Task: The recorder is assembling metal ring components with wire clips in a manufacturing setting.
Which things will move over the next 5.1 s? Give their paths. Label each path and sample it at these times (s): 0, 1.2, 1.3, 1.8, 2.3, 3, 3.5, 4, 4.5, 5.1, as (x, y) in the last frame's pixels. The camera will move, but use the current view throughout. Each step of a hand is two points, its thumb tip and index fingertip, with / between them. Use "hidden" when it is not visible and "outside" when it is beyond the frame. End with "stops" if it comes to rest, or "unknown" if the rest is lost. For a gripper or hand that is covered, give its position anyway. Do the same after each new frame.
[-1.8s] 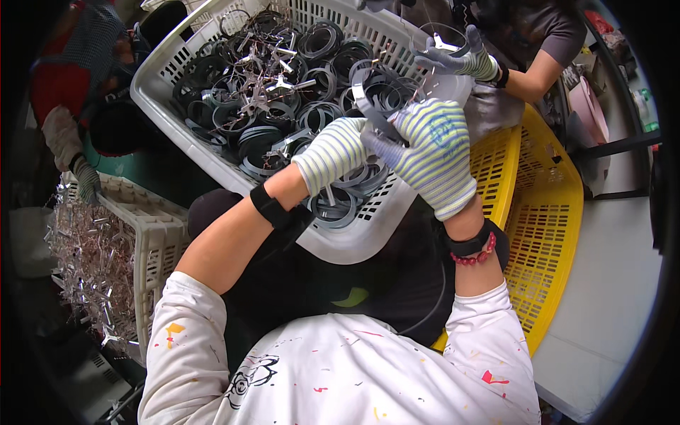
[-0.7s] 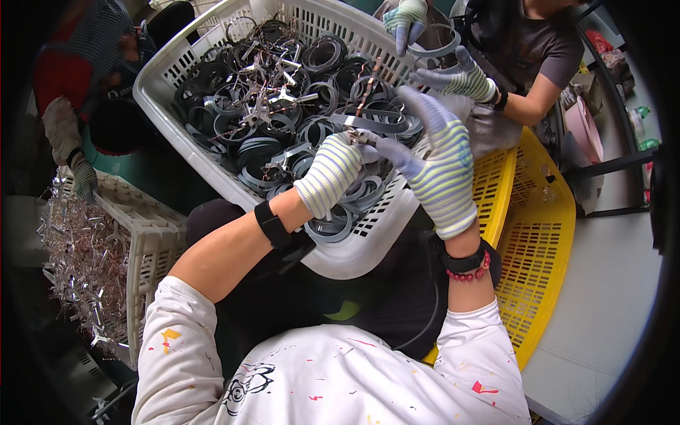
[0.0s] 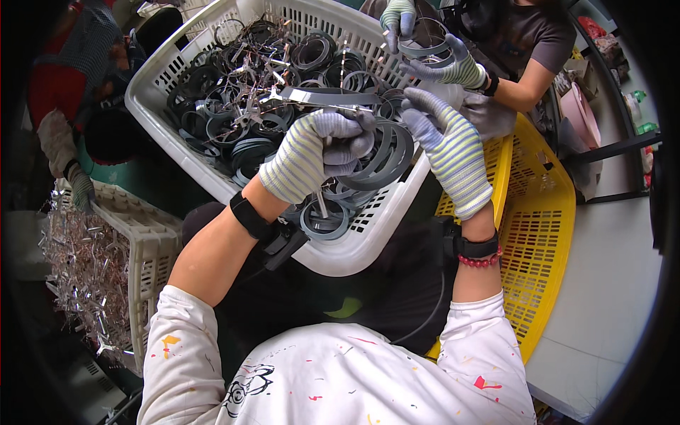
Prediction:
wire clip frame with grey ring: (331, 98) (307, 98) (306, 100) (320, 101) (299, 87) (314, 94) (319, 93) (362, 132) (355, 122) (364, 133)
grey metal ring: (376, 155) (397, 125) (395, 128) (369, 135) (367, 120) (384, 119) (419, 91) (401, 114) (392, 111) (388, 105)
left hand: (353, 122)/(368, 122) (340, 113)/(344, 100) (342, 111)/(347, 103) (359, 117)/(369, 116) (335, 88)/(345, 101) (346, 103)/(353, 109) (347, 105)/(348, 110) (344, 141)/(349, 138) (338, 133)/(340, 133) (389, 159)/(391, 161)
right hand: (407, 115)/(409, 96) (392, 137)/(384, 145) (388, 139)/(384, 143) (376, 151)/(374, 143) (392, 146)/(389, 112) (421, 117)/(400, 125) (476, 100)/(447, 89) (431, 114)/(421, 103) (406, 135)/(412, 108) (428, 123)/(423, 79)

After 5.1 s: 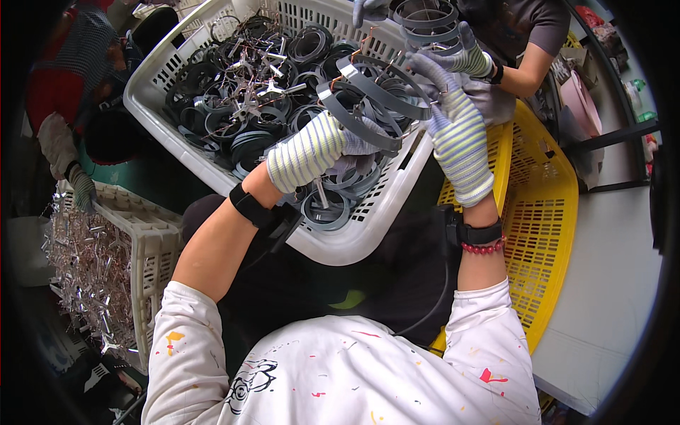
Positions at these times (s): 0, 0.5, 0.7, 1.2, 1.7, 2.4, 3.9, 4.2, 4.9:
wire clip frame with grey ring: (361, 117) (355, 117) (357, 120) (329, 87) (331, 116) (330, 145) hidden (336, 70) (356, 119)
grey metal ring: (385, 88) (375, 88) (375, 94) (337, 59) (338, 83) (356, 104) hidden hidden (378, 111)
grey metal ring: hidden hidden (357, 170) (367, 141) (382, 188) (370, 218) hidden (425, 110) (407, 92)
left hand: (387, 142)/(389, 145) (379, 140)/(391, 137) (377, 144)/(383, 144) (355, 103)/(365, 118) (328, 135)/(352, 131) (318, 139)/(344, 142) (369, 96)/(368, 81) (341, 104)/(345, 102) (340, 133)/(354, 124)
right hand: (426, 106)/(418, 62) (410, 115)/(391, 89) (404, 122)/(390, 93) (411, 105)/(408, 79) (393, 113)/(391, 71) (419, 130)/(410, 101) unknown

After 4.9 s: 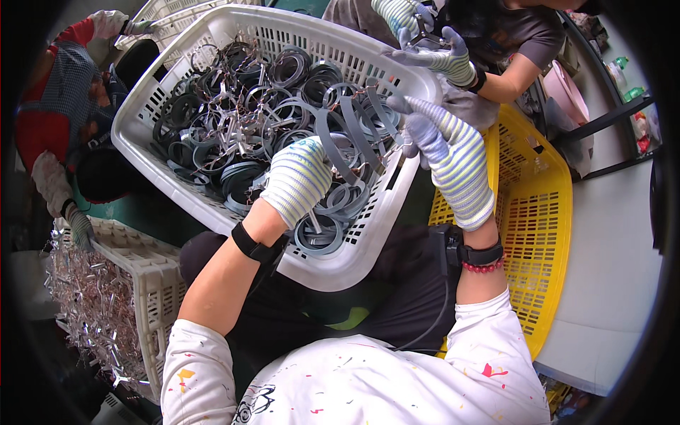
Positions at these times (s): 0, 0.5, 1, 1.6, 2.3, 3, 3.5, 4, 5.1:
wire clip frame with grey ring: (340, 145) (332, 137) (320, 117) (388, 107) (498, 269) hidden hidden hidden hidden
grey metal ring: (361, 134) (356, 124) (320, 96) (393, 84) (500, 267) hidden hidden hidden hidden
grey metal ring: (386, 117) (379, 109) (322, 67) (400, 53) (503, 265) hidden hidden hidden hidden
left hand: (325, 161)/(338, 149) (322, 151)/(333, 142) (342, 143)/(346, 128) (359, 161)/(368, 147) (312, 213)/(332, 206) (555, 258)/(581, 127) unknown
right hand: (414, 119)/(404, 106) (396, 140)/(392, 111) (383, 148)/(383, 145) (388, 168)/(393, 153) (488, 276)/(489, 285) (437, 288)/(438, 288) (469, 270)/(473, 268) (517, 185)/(505, 198) (290, 149)/(285, 137)

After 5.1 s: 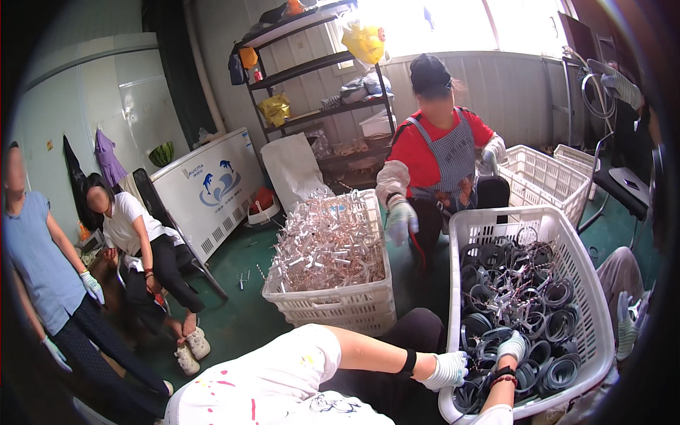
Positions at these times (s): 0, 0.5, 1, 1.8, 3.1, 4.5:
left hand: (440, 388)/(453, 383) (448, 382)/(453, 380) (450, 384)/(456, 381) (447, 386)/(456, 384) (467, 317)/(468, 313) (494, 350)/(494, 349)
right hand: (513, 343)/(518, 334) (518, 316)/(513, 318) (491, 350)/(507, 341) (511, 325)/(514, 329) (550, 345)/(552, 343) (552, 349)/(551, 344)

